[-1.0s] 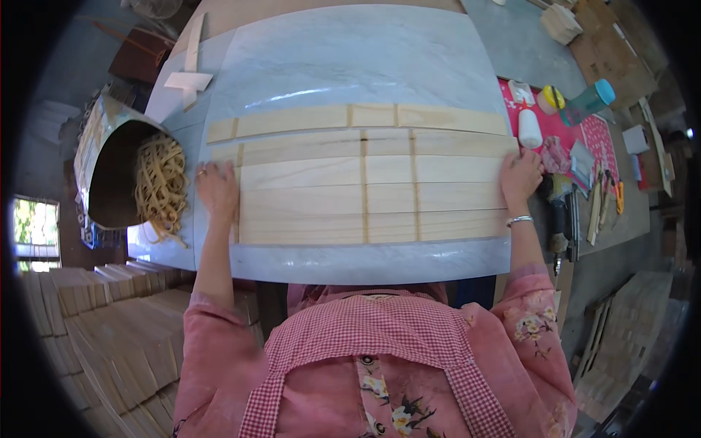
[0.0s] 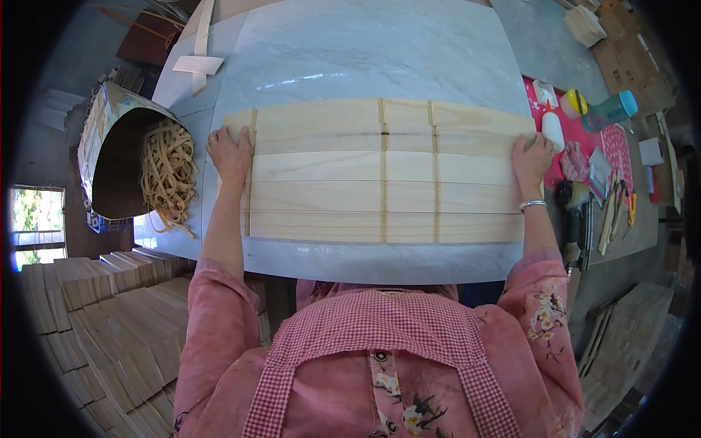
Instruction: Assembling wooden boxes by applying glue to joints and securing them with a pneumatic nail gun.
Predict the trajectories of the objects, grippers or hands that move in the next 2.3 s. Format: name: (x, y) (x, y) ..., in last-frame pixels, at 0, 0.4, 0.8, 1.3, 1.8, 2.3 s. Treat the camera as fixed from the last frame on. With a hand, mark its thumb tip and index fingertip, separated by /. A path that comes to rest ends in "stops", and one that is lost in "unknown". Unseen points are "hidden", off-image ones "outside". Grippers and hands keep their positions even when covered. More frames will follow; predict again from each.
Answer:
right hand: (522, 137)/(535, 136) (522, 137)/(535, 137) (522, 136)/(536, 137) (522, 135)/(536, 136) (520, 136)/(531, 132) (469, 135)/(479, 112)

